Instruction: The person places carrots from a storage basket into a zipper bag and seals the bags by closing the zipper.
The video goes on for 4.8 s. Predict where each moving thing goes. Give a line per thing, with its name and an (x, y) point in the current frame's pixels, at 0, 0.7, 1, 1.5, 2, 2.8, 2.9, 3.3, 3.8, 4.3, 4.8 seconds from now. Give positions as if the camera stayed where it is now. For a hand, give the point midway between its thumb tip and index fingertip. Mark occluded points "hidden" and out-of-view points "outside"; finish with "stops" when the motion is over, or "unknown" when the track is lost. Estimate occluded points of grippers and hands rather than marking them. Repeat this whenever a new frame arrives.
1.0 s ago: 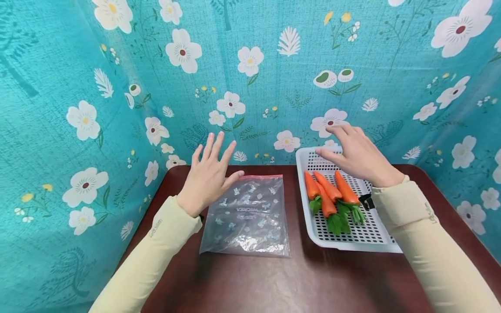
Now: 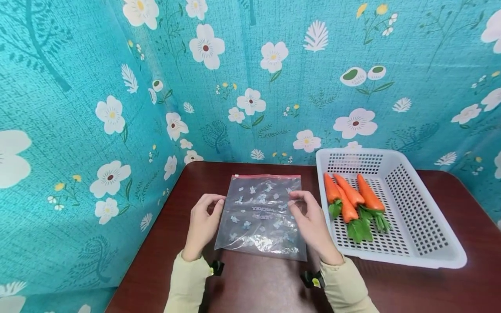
clear zipper bag with red seal: (262, 215) (262, 214) (263, 214) (263, 214) (263, 215) (258, 213) (258, 213) (258, 209) (261, 206) (265, 207) (272, 220)
left hand: (228, 200) (226, 214) (228, 213) (230, 212) (231, 213) (227, 210) (227, 209) (225, 199) (218, 189) (220, 192) (229, 198)
right hand: (292, 199) (298, 208) (301, 207) (300, 207) (297, 209) (295, 203) (296, 203) (295, 206) (306, 210) (312, 210) (322, 197)

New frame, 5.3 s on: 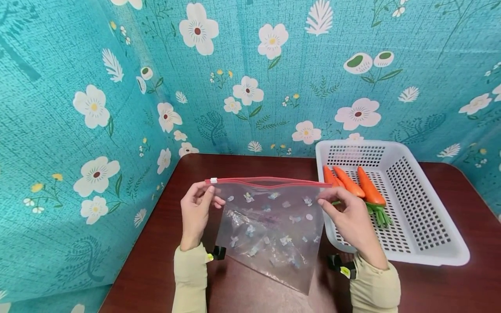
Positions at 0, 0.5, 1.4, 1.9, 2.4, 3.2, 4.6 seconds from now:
clear zipper bag with red seal: (270, 229) (266, 235) (254, 248) (259, 236) (253, 234) (261, 227) (272, 253)
left hand: (218, 187) (215, 184) (258, 199) (255, 209) (247, 215) (262, 215) (282, 226)
right hand: (323, 198) (321, 202) (270, 231) (266, 233) (289, 208) (286, 211) (286, 216)

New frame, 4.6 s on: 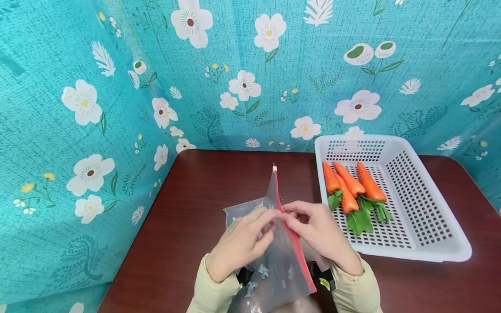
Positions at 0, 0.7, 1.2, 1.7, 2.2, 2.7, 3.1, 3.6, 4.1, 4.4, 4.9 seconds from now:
clear zipper bag with red seal: (272, 254) (272, 253) (284, 240) (279, 228) stops
left hand: (282, 226) (256, 227) (265, 224) (260, 210) (263, 204) (265, 205) (268, 205) (271, 202) stops
right hand: (285, 216) (301, 213) (333, 198) (330, 195) (325, 199) (325, 201) (329, 201) (354, 198) (383, 197) (397, 194) (396, 192)

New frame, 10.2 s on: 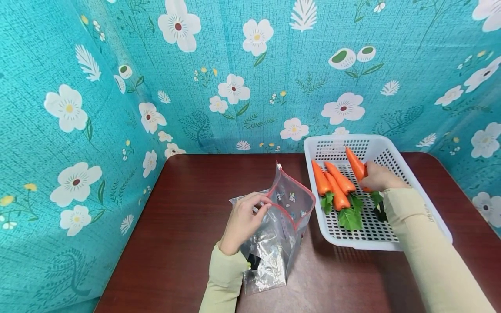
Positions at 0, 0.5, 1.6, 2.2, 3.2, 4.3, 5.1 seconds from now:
orange carrot with green stalks: (359, 170) (356, 160) (356, 148) (348, 148) (320, 154) (313, 178) (310, 187)
right hand: (368, 179) (364, 171) (359, 157) (348, 149) (320, 155) (309, 177) (307, 188)

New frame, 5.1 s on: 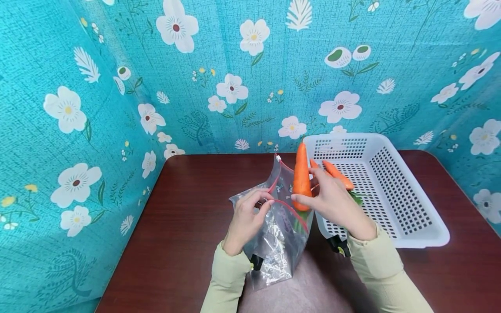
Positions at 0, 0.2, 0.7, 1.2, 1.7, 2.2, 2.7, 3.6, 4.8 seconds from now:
clear zipper bag with red seal: (276, 226) (276, 224) (277, 226) (277, 222) (275, 216) (273, 214) (273, 215) (277, 216) (282, 215)
orange carrot with green stalks: (301, 183) (292, 207) (291, 211) (288, 214) (284, 206) (277, 199) (261, 213) (255, 225) (260, 221)
left hand: (278, 202) (279, 202) (280, 203) (275, 201) (265, 194) (261, 191) (256, 189) (260, 189) (270, 195)
right hand: (302, 185) (305, 184) (317, 185) (319, 192) (314, 185) (314, 180) (316, 186) (321, 183) (327, 184)

